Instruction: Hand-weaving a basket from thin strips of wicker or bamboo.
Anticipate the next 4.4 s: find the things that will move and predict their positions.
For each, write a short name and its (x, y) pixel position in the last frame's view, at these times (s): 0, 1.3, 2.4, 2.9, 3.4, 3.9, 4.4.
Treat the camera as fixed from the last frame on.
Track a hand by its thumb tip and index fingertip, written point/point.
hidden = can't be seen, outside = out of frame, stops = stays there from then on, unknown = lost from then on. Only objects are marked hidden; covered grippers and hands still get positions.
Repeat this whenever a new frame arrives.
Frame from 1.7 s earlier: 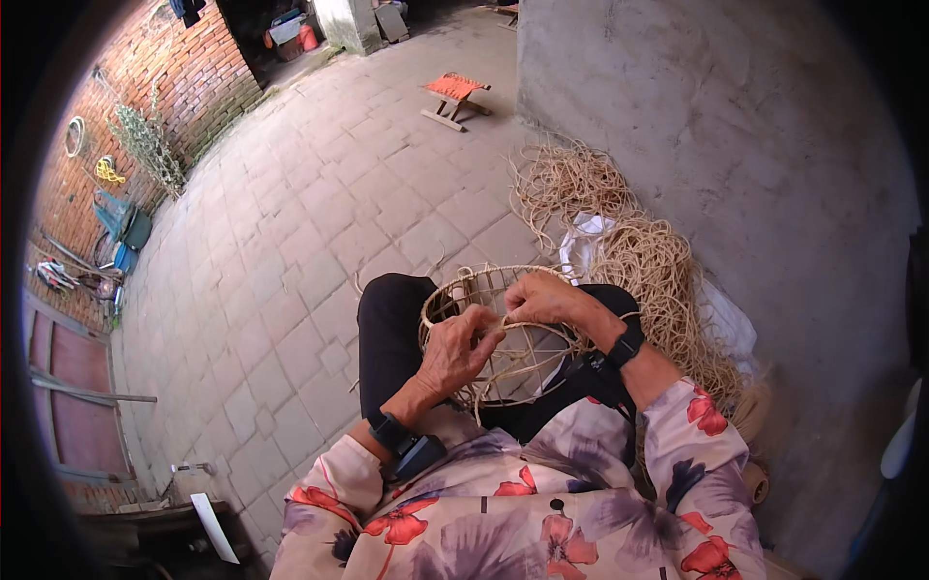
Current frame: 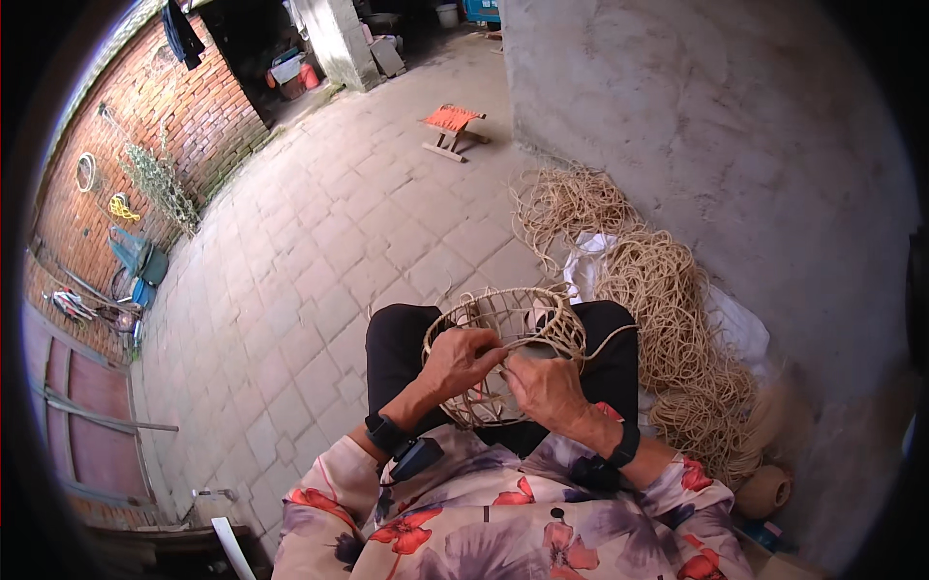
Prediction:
round wicker basket frame: (504, 355) (498, 359) (392, 229) (318, 242) (385, 242) (342, 258) (356, 247)
long thin weaving strand: (559, 345) (583, 322) (575, 328) (446, 251) (430, 289) (485, 286) (478, 288)
left hand: (499, 354)/(493, 352) (499, 347)/(491, 352) (349, 196)/(356, 208) (273, 217)/(281, 228) (356, 221)/(356, 233) (293, 232)/(301, 243) (300, 240)/(312, 247)
right hand: (508, 373)/(518, 373) (741, 273)/(715, 300) (612, 380)/(621, 357) (752, 343)/(757, 340) (430, 276)/(437, 272) (743, 310)/(745, 315) (519, 374)/(520, 403)

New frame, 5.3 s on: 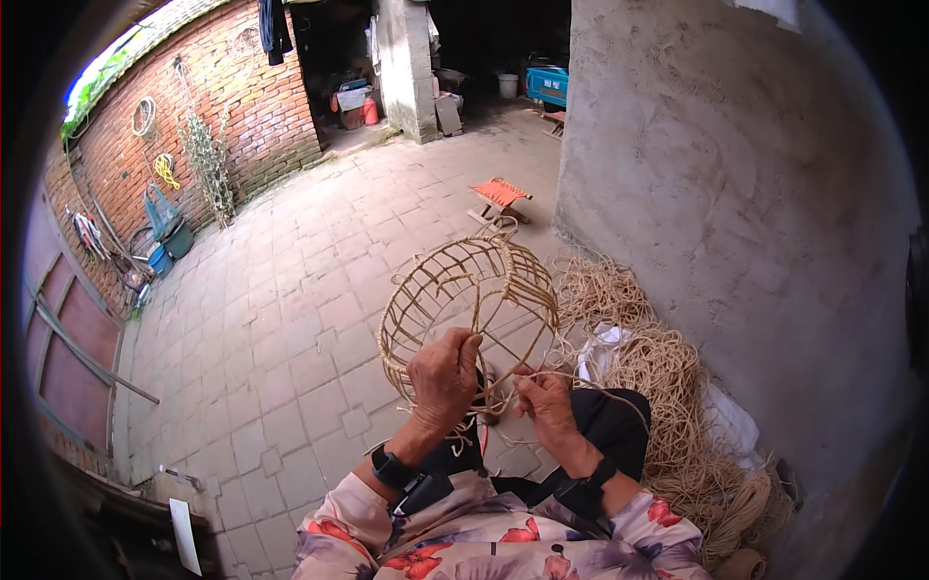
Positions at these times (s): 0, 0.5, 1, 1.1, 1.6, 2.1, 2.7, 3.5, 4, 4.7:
round wicker basket frame: (467, 319) (457, 318) (384, 318) (377, 319) (381, 313) (470, 297) (524, 332) (504, 338) (532, 355) (529, 429)
long thin weaving strand: (534, 371) (502, 387) (520, 357) (526, 363) (552, 374) (556, 392) (562, 350) (581, 390) (566, 368) (570, 405)
left hand: (475, 336)/(468, 341) (405, 294)/(410, 307) (340, 283)/(348, 294) (332, 282)/(339, 293) (341, 273)/(347, 284) (428, 254)/(428, 268) (489, 289)/(492, 305) (470, 300)/(474, 314) (513, 315)/(512, 325) (548, 415)/(535, 413)
right hand: (519, 378)/(520, 375) (541, 399)/(533, 404) (718, 408)/(716, 411) (742, 422)/(738, 424) (784, 469)/(786, 468) (605, 380)/(603, 373) (557, 371)/(564, 341) (685, 417)/(684, 418) (571, 415)/(577, 388) (589, 414)/(586, 429)

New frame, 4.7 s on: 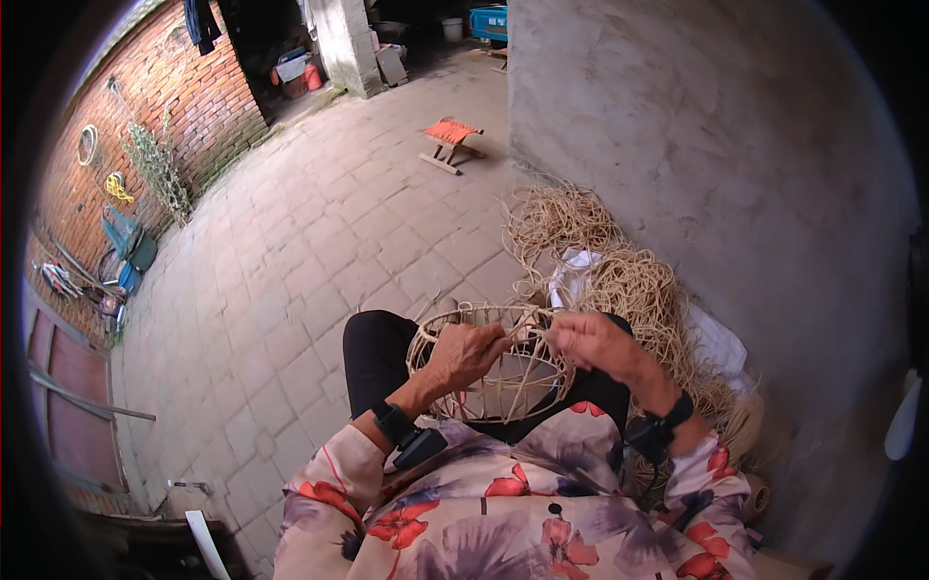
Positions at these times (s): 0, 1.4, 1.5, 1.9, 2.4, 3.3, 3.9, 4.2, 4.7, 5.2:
round wicker basket frame: (491, 362) (499, 354) (497, 354) (502, 354) stops
long thin weaving strand: (531, 331) (534, 316) (550, 368) (530, 375) (538, 374) (526, 332) (514, 331) (512, 332) (510, 329) (504, 333)
right hand: (551, 338)/(552, 355) (542, 306)/(542, 305) (546, 361)/(539, 355) (517, 412)/(505, 390) (528, 429)/(507, 412) (543, 323)/(539, 316) (521, 336)/(520, 332) (519, 331)/(520, 326) (512, 329)/(514, 325) (513, 328)/(509, 323)

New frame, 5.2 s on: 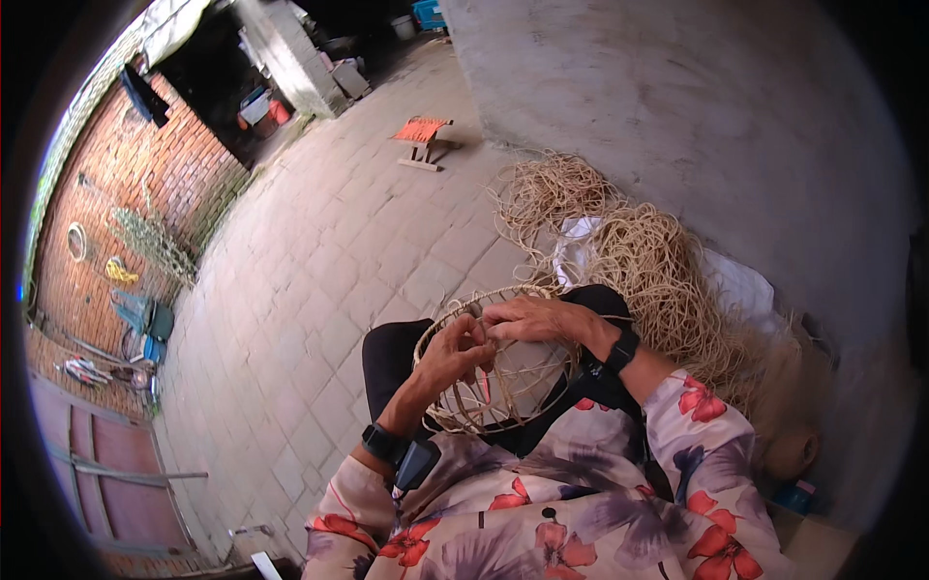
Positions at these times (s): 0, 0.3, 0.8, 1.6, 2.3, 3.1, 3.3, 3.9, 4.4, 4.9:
long thin weaving strand: (489, 341) (496, 345) (494, 342) (498, 341) (506, 348) (524, 340) (520, 342) (521, 344) (523, 359) (507, 329)
left hand: (492, 349)/(482, 345) (490, 353)/(484, 345) (485, 355)/(481, 352) (488, 353)/(484, 356) (496, 347)/(494, 345) (503, 356)/(513, 345) (511, 349)/(518, 340) (511, 348)/(514, 335) (505, 349)/(504, 330) (494, 347)/(495, 327)
right hand: (498, 334)/(495, 328) (499, 336)/(502, 335) (498, 338)/(512, 334) (502, 332)/(514, 332) (522, 368)/(521, 353) (534, 365)/(530, 348) (531, 364)/(527, 343) (529, 363)/(529, 359) (519, 371)/(528, 385) (516, 329)/(527, 333)

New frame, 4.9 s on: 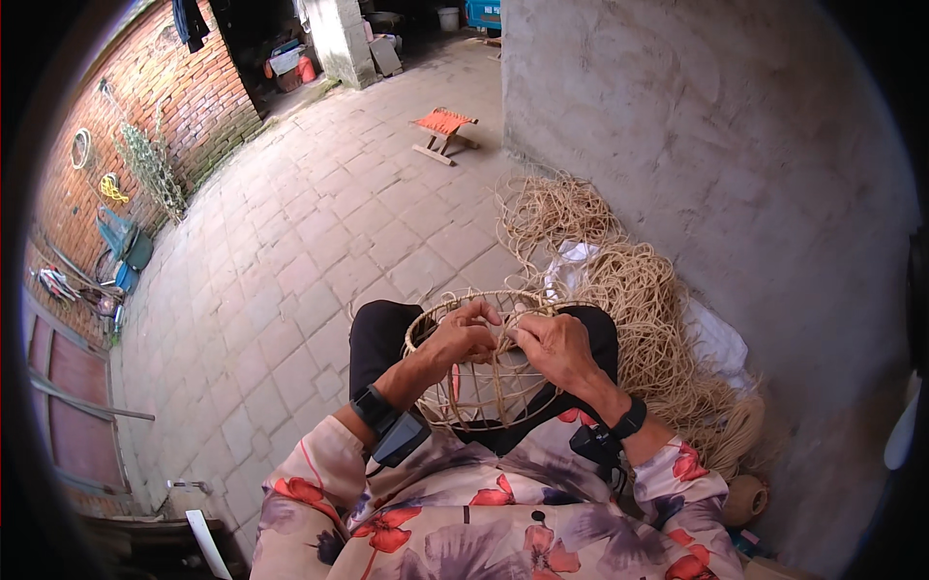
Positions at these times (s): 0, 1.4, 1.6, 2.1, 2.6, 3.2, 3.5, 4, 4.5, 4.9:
long thin weaving strand: (508, 331) (502, 325) (504, 334) (639, 314) (562, 385) (603, 357) (587, 345) (504, 334) (503, 334) (521, 331)
left hand: (493, 345)/(496, 327) (494, 335)/(487, 341) (499, 350)/(488, 338) (479, 347)/(467, 322) (482, 342)/(463, 323) (496, 350)/(477, 334) (502, 350)/(493, 342) (499, 351)/(485, 341) (503, 352)/(491, 341) (501, 351)/(491, 349)
right hand: (518, 333)/(527, 339) (509, 322)/(522, 327) (516, 325)/(526, 325) (824, 294)/(822, 287) (717, 357)/(720, 348) (709, 354)/(709, 357) (650, 331)/(655, 316) (492, 311)/(493, 318) (480, 315)/(483, 316) (498, 287)/(495, 278)

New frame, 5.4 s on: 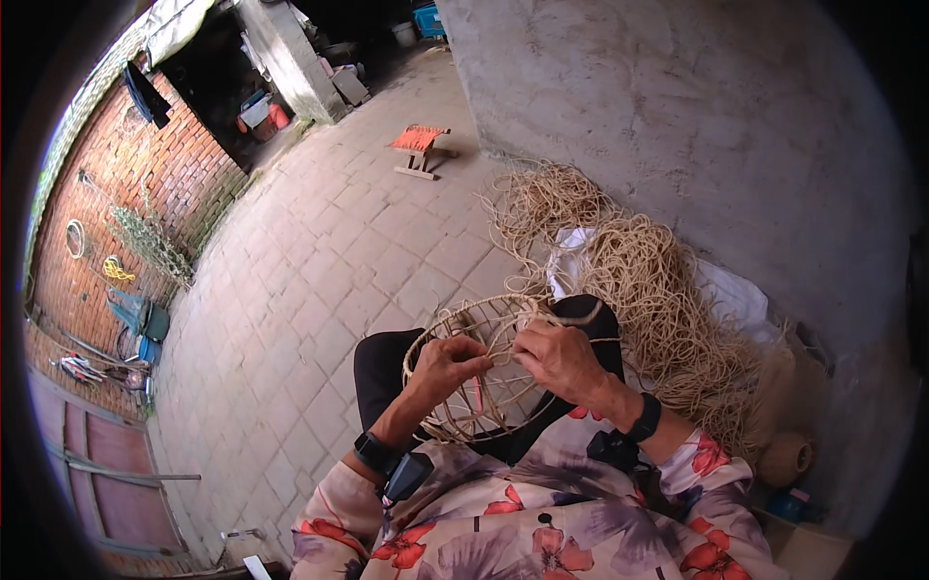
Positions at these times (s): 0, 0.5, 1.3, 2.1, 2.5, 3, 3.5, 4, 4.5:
long thin weaving strand: (508, 352) (511, 321) (508, 328) (608, 319) (644, 338) (577, 358) (615, 366) (504, 353) (498, 366)
left hand: (487, 365)/(482, 360) (488, 365)/(488, 357) (488, 363)/(488, 361) (475, 357)/(475, 357) (469, 340)/(472, 339) (481, 359)/(483, 357) (465, 356)/(483, 362) (470, 361)/(485, 364) (484, 357)/(481, 365)
right hand: (521, 356)/(525, 350) (499, 353)/(496, 354) (515, 364)/(509, 347) (751, 295)/(749, 291) (862, 346)/(871, 341) (606, 381)/(607, 366) (712, 352)/(725, 347) (504, 387)/(499, 373) (511, 391)/(513, 388)

